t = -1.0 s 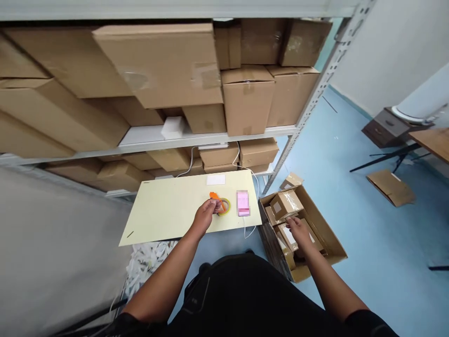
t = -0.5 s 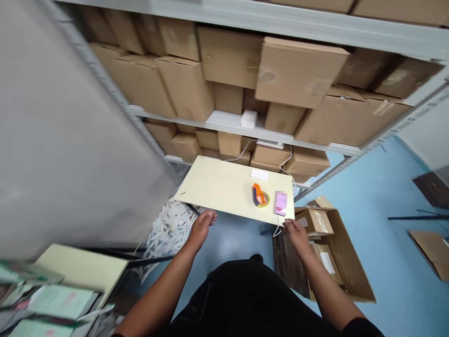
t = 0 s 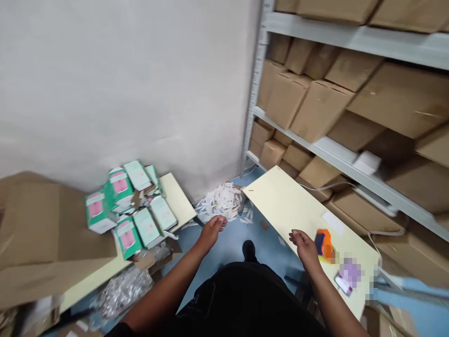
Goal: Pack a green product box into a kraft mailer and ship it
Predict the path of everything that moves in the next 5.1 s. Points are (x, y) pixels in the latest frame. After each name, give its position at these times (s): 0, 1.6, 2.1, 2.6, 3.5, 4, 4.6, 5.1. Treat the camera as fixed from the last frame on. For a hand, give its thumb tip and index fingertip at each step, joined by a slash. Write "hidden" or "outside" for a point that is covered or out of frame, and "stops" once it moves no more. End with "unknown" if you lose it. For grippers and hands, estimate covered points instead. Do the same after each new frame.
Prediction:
green product box: (120, 183) (120, 183) (116, 183) (91, 194) (197, 207) (297, 201) (309, 196) (303, 193)
left hand: (224, 217)/(226, 221) (114, 202)/(101, 199) (134, 191)/(111, 192) (94, 195)/(94, 200) (177, 208)/(196, 220) (274, 206)/(270, 206) (311, 196)/(307, 188) (297, 187)/(306, 182)

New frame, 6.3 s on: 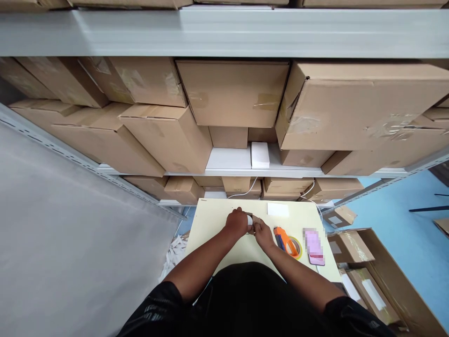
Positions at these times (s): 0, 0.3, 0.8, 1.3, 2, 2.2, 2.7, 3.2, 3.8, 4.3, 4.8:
green product box: (251, 226) (250, 222) (249, 221) (240, 222) (236, 232) (241, 234) (243, 231) (228, 220) stops
white bottle: (249, 222) (247, 220) (240, 212) (219, 208) (254, 205) (260, 204) (266, 201) (256, 205) (250, 212) (251, 215) (247, 215)
left hand: (250, 228)/(247, 221) (251, 229)/(246, 217) (241, 219)/(236, 206) (197, 215)/(203, 208) (232, 221)/(234, 216) (234, 225)/(236, 220) (236, 229)/(237, 224) (246, 234)/(244, 210) (241, 227)/(248, 216) (245, 234)/(244, 215) (244, 242)/(240, 217)
right hand: (256, 222)/(252, 223) (254, 223)/(250, 225) (250, 223)/(249, 227) (249, 222)/(252, 222) (248, 215)/(253, 204) (255, 214)/(258, 204) (261, 209)/(264, 201) (252, 208)/(258, 204) (265, 201)/(257, 194) (259, 203)/(260, 192) (255, 205)/(259, 195)

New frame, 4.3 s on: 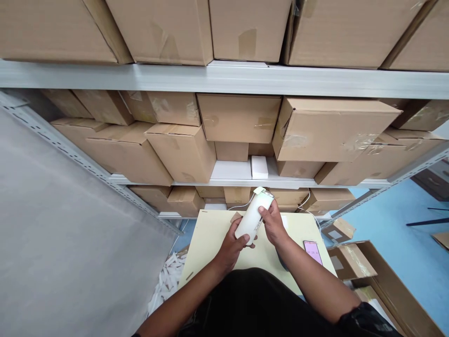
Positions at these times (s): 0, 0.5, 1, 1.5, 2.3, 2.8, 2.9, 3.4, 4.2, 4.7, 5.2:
green product box: (236, 218) (236, 218) (236, 218) (236, 218) (236, 218) (244, 230) (244, 231) (242, 232) (240, 229) (243, 228) (246, 228)
white bottle: (253, 217) (250, 218) (253, 220) (254, 224) (260, 230) (266, 213) (259, 214) (249, 221) (243, 229) hidden hidden
left hand: (248, 234)/(247, 219) (248, 241)/(243, 221) (250, 246)/(245, 223) (245, 240)/(248, 227) (248, 236)/(253, 229) (244, 231)/(248, 223) (244, 233)/(248, 223) (246, 239)/(246, 220) (240, 240)/(237, 220) (242, 237)/(245, 235) (240, 233)/(244, 219)
right hand: (261, 206)/(261, 198) (257, 207)/(260, 200) (256, 209)/(261, 203) (257, 211)/(263, 202) (267, 208)/(270, 205) (279, 198)/(283, 196) (270, 199)/(275, 196) (250, 219)/(258, 207) (251, 239)/(251, 229) (249, 235)/(246, 233) (248, 230)/(249, 226)

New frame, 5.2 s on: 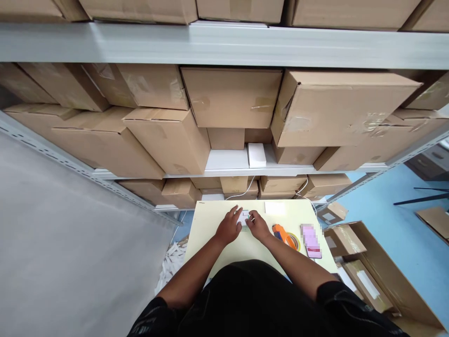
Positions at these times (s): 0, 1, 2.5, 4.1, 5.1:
green product box: (245, 218) (242, 223) (207, 209) (214, 207) (214, 207)
left hand: (239, 223)/(242, 209) (239, 227)/(237, 211) (200, 217)/(199, 196) unknown
right hand: (247, 219)/(248, 216) (254, 233)/(256, 237) (214, 219)/(218, 213) unknown

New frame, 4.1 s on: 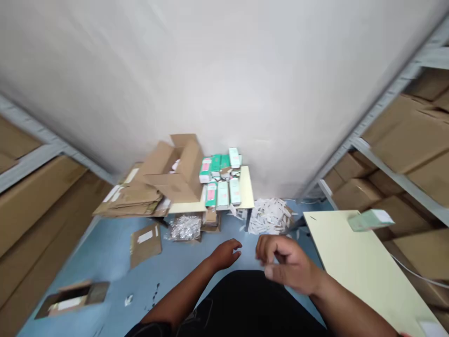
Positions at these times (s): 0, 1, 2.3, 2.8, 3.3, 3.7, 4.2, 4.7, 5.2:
kraft cardboard mailer: (135, 178) (135, 178) (123, 176) (66, 142) (204, 182) (298, 243) (363, 245) (379, 249) (399, 262)
right hand: (268, 277)/(273, 269) (189, 191)/(191, 194) (155, 207)/(161, 210) (164, 209)/(170, 210) (222, 217)/(233, 205) (312, 251)/(315, 245) (347, 242)/(362, 245) (381, 275)/(400, 274) (429, 285)/(432, 272)

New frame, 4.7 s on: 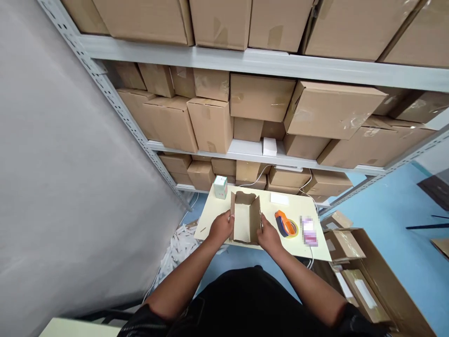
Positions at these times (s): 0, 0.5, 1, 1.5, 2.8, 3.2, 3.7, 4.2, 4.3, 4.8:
kraft cardboard mailer: (245, 218) (256, 205) (254, 205) (254, 204) (259, 202) (257, 203) (253, 202) (252, 204) stops
orange and blue tape dispenser: (286, 225) (286, 225) (286, 225) (286, 225) (284, 223) (288, 218) (265, 209) (258, 208) (256, 208) (257, 215)
left hand: (232, 216)/(235, 215) (233, 199)/(234, 198) (238, 206)/(241, 202) (240, 208)/(240, 196) (247, 209)/(253, 208) (248, 209)/(252, 209) (251, 193)/(253, 198) (240, 196)/(242, 199) (231, 196)/(232, 198) (229, 208)/(231, 211)
right hand: (260, 229)/(260, 212) (266, 201)/(260, 191) (267, 210)/(269, 205) (270, 209)/(273, 204) (281, 226)/(282, 225) (292, 209)/(290, 218) (266, 201)/(273, 210) (258, 199)/(266, 208) (255, 199)/(265, 207) (255, 206)/(265, 213)

